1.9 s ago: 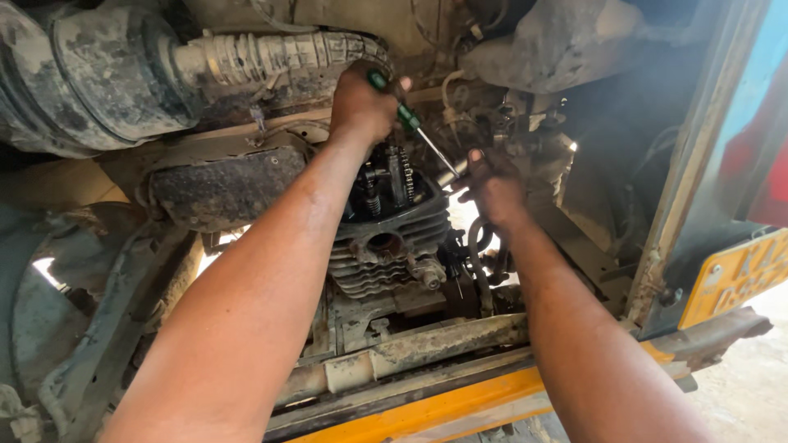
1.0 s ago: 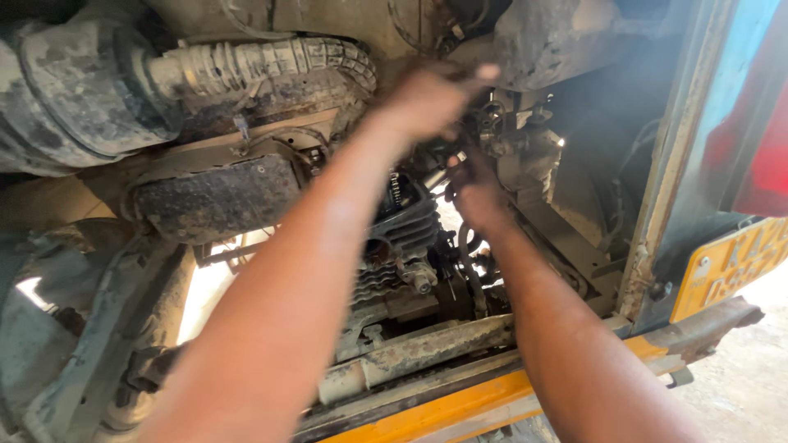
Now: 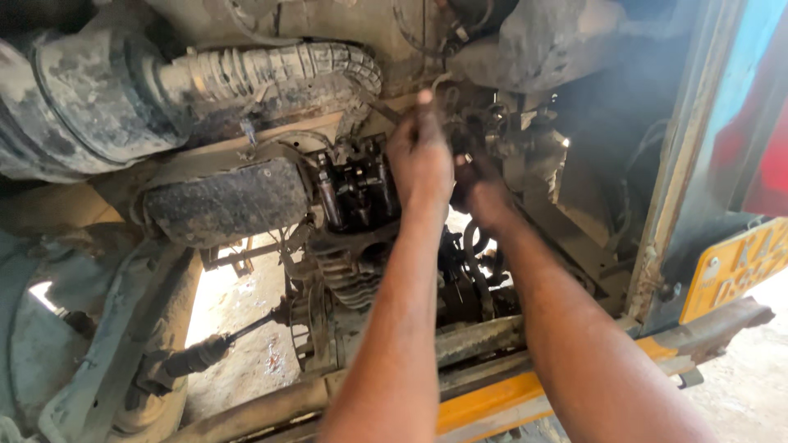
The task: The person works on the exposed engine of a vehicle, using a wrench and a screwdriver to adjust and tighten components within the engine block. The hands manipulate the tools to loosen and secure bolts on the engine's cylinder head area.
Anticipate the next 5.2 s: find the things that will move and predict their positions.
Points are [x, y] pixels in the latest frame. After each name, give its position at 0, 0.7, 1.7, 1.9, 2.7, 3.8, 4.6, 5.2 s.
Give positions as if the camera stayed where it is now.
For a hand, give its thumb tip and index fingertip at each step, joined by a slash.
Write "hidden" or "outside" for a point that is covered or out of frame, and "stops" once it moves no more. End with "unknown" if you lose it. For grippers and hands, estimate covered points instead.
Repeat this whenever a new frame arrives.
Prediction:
green-handled screwdriver: [427, 138] hidden [425, 103] [419, 97] [431, 116] [444, 148] [512, 218] [248, 160]
silver tubular socket wrench: [464, 161] [462, 163] [442, 178] [444, 178] [446, 174] [446, 180] [445, 172] [449, 183]
left hand: [424, 93]/[447, 114] [424, 109]/[448, 128] [443, 115]/[440, 90] [402, 69]/[398, 39] [449, 114]/[450, 97] [456, 173]/[454, 148] [485, 212]/[512, 199] [261, 154]/[244, 144]
right hand: [460, 158]/[454, 158] [453, 160]/[451, 154] [451, 163]/[449, 162] [453, 162]/[451, 160] [447, 162]/[450, 155] [455, 162]/[450, 162] [475, 189]/[470, 163] [456, 163]/[466, 154]

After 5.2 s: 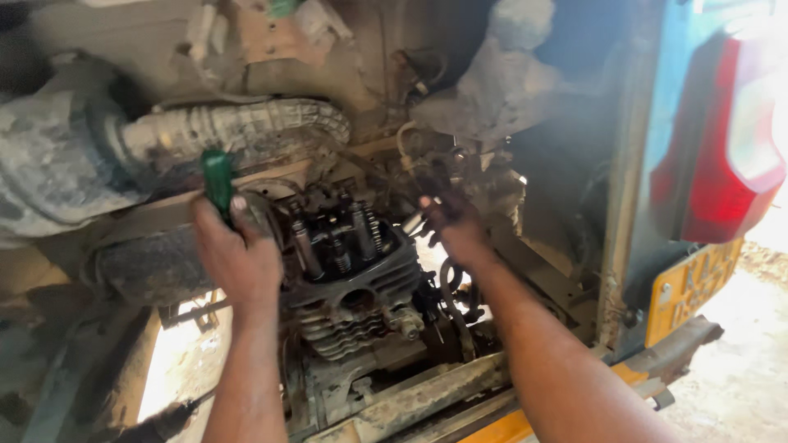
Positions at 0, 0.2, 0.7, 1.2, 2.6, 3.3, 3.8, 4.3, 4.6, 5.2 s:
green-handled screwdriver: [225, 209] [245, 213] [259, 222] [238, 230] [265, 228] stops
left hand: [238, 203]/[220, 194] [252, 211]/[251, 211] [271, 214]/[273, 213] [254, 222]/[246, 216] [280, 224]/[275, 220] [279, 220]/[277, 219] [280, 221]/[280, 221] stops
right hand: [425, 200]/[434, 191] [427, 193]/[423, 183] [442, 170]/[430, 179] [456, 162]/[430, 167] [475, 157]/[448, 177] [413, 201]/[429, 199] [453, 169]/[431, 175] [445, 156]/[427, 168] [457, 162]/[439, 185] [447, 164]/[431, 178]

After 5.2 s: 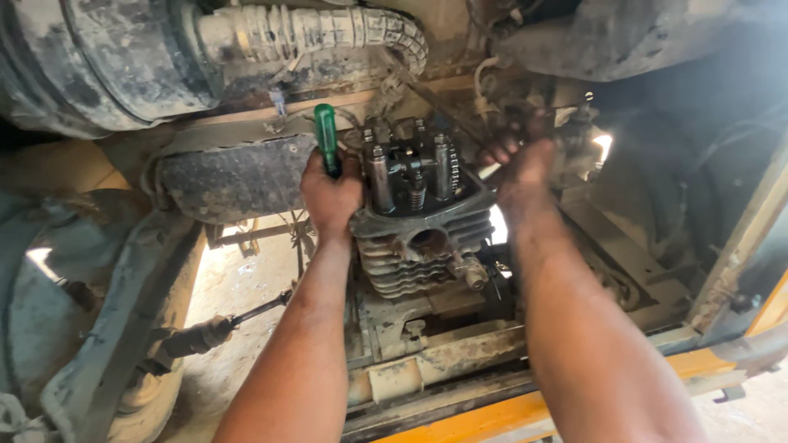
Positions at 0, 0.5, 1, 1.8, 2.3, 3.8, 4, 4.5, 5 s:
green-handled screwdriver: [331, 161] [332, 160] [334, 160] outside [309, 160] [333, 180] stops
silver tubular socket wrench: [494, 169] [494, 167] [494, 167] [476, 177] [488, 174] [500, 169] stops
left hand: [348, 154]/[344, 158] [350, 154]/[344, 158] [350, 157]/[344, 161] outside [323, 150]/[318, 129] [352, 171]/[352, 178] stops
right hand: [536, 109]/[514, 124] [544, 96]/[519, 133] [543, 98]/[516, 118] [507, 113]/[507, 152] [546, 102]/[525, 141] [546, 113]/[515, 117] [555, 115]/[515, 128] [534, 112]/[512, 117] [511, 142]/[554, 145]

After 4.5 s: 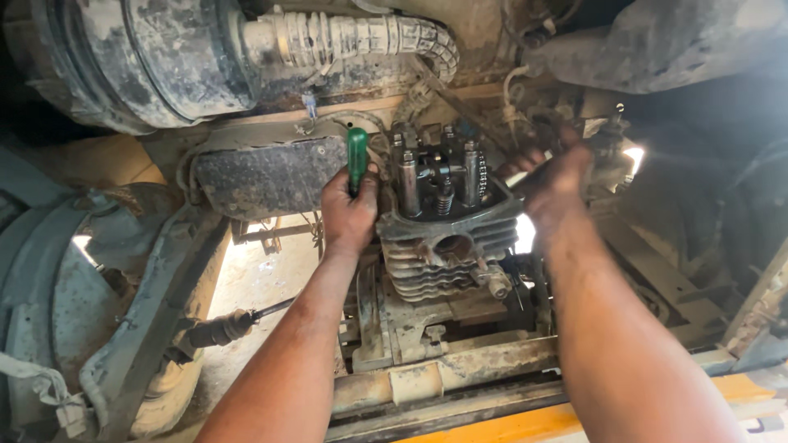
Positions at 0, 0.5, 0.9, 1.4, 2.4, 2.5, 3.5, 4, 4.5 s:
right hand: [560, 121]/[538, 125] [535, 150]/[578, 155] [570, 135]/[557, 138] [552, 154]/[548, 138] [539, 154]/[546, 170] [544, 152]/[544, 158] [535, 144]/[533, 160] [541, 144]/[541, 159] [548, 138]/[545, 123]

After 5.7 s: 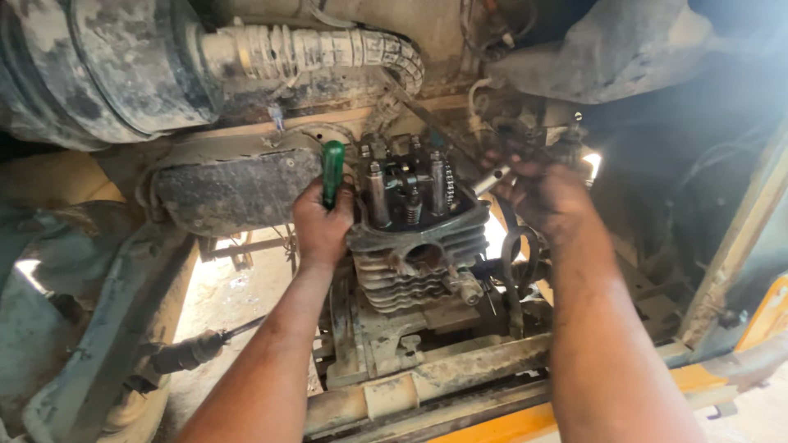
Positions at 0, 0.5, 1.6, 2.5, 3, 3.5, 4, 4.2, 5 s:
right hand: [514, 158]/[504, 136] [524, 165]/[520, 143] [490, 147]/[528, 143] [493, 147]/[516, 148] [478, 173]/[503, 181] [511, 147]/[522, 153] [505, 168]/[509, 155] [512, 186]/[498, 158] [508, 206]/[486, 155]

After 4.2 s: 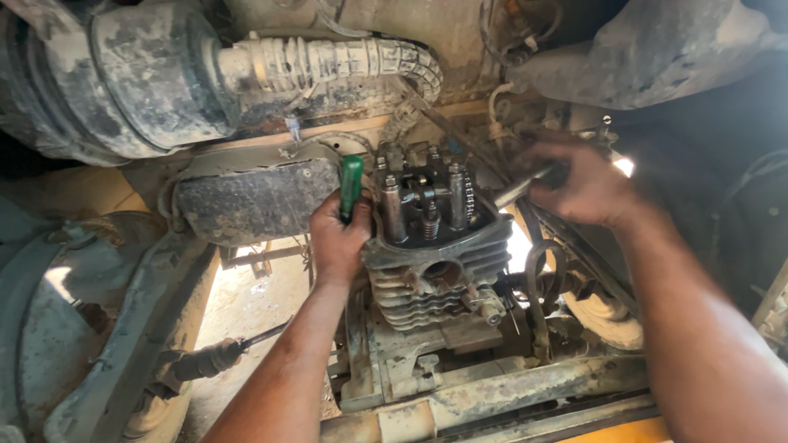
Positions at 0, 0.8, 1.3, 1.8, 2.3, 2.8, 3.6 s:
right hand: [531, 200]/[517, 169] [527, 221]/[504, 167] [535, 161]/[542, 151] [547, 148]/[555, 160] [541, 156]/[543, 164] [538, 167]/[542, 161] [541, 156]/[547, 155]

